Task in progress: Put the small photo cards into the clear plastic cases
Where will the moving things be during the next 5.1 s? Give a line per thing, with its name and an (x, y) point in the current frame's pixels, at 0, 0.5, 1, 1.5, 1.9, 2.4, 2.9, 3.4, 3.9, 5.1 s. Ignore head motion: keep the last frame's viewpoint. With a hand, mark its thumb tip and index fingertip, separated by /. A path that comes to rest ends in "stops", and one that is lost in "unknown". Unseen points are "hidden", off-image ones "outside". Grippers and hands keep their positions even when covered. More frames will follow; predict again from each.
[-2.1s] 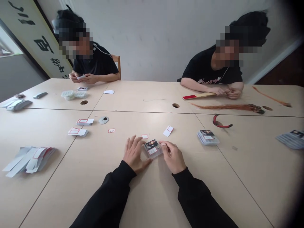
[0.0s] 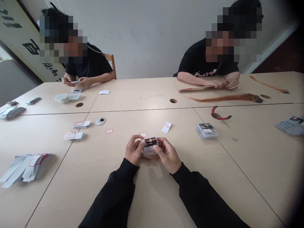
left hand: (147, 139)/(142, 139) (150, 142)/(148, 140) (149, 140)/(147, 140) (150, 146)/(151, 141) (150, 148)/(149, 136) (149, 151)/(149, 134) (150, 150)/(148, 134) (150, 144)/(148, 134) (150, 150)/(148, 134) (154, 146)/(147, 136)
right hand: (154, 145)/(154, 141) (155, 144)/(154, 142) (156, 143)/(153, 142) (157, 142)/(154, 143) (160, 140)/(155, 140) (160, 139)/(155, 139) (160, 140)/(155, 140) (159, 140)/(154, 140) (158, 143)/(155, 140) (156, 144)/(157, 146)

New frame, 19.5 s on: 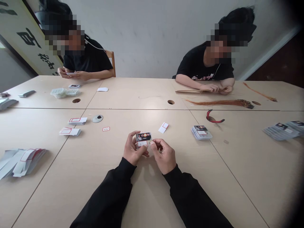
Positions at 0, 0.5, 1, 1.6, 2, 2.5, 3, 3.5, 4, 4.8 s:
clear plastic case with dark photo card: (144, 142) (146, 141) (147, 142) (147, 142) (148, 143) (147, 142) (143, 141) (149, 146) (150, 149) (149, 149)
left hand: (148, 145)/(140, 133) (142, 146)/(140, 130) (142, 141)/(142, 132) (145, 145)/(143, 131) (144, 145)/(143, 132) (143, 143)/(143, 132) (140, 137)/(138, 135) (146, 140)/(145, 138) (147, 142)/(148, 140) (143, 140)/(146, 141)
right hand: (153, 143)/(152, 143) (154, 141)/(153, 142) (154, 140)/(153, 145) (156, 141)/(153, 142) (157, 140)/(155, 142) (155, 143)/(155, 142) (163, 138)/(159, 138) (157, 139)/(157, 138) (155, 140)/(154, 141) (154, 141)/(152, 141)

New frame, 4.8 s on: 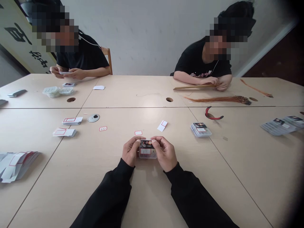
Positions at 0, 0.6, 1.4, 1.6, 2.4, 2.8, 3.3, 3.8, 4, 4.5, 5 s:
clear plastic case with dark photo card: (148, 149) (150, 147) (146, 140) (146, 140) (154, 140) (204, 126) (201, 128) stops
small bundle of white red-bordered labels: (162, 125) (162, 125) (162, 125) (162, 125) (162, 125) (162, 125) (162, 125) (162, 125) (162, 125) (163, 124) (127, 147)
left hand: (142, 139)/(144, 140) (144, 148)/(146, 136) (143, 145)/(138, 131) (144, 146)/(139, 132) (146, 142)/(143, 131) (145, 141)/(142, 132) (146, 141)/(142, 133) (146, 141)/(143, 133) (146, 141)/(143, 133) (146, 142)/(144, 134) (116, 144)/(114, 136)
right hand: (153, 140)/(151, 140) (156, 137)/(154, 139) (153, 140)/(152, 136) (153, 139)/(152, 136) (148, 144)/(155, 131) (195, 128)/(211, 123) (196, 130)/(213, 125) (196, 131)/(211, 125) (190, 127)/(202, 118) (165, 126)/(165, 120) (132, 147)/(132, 145)

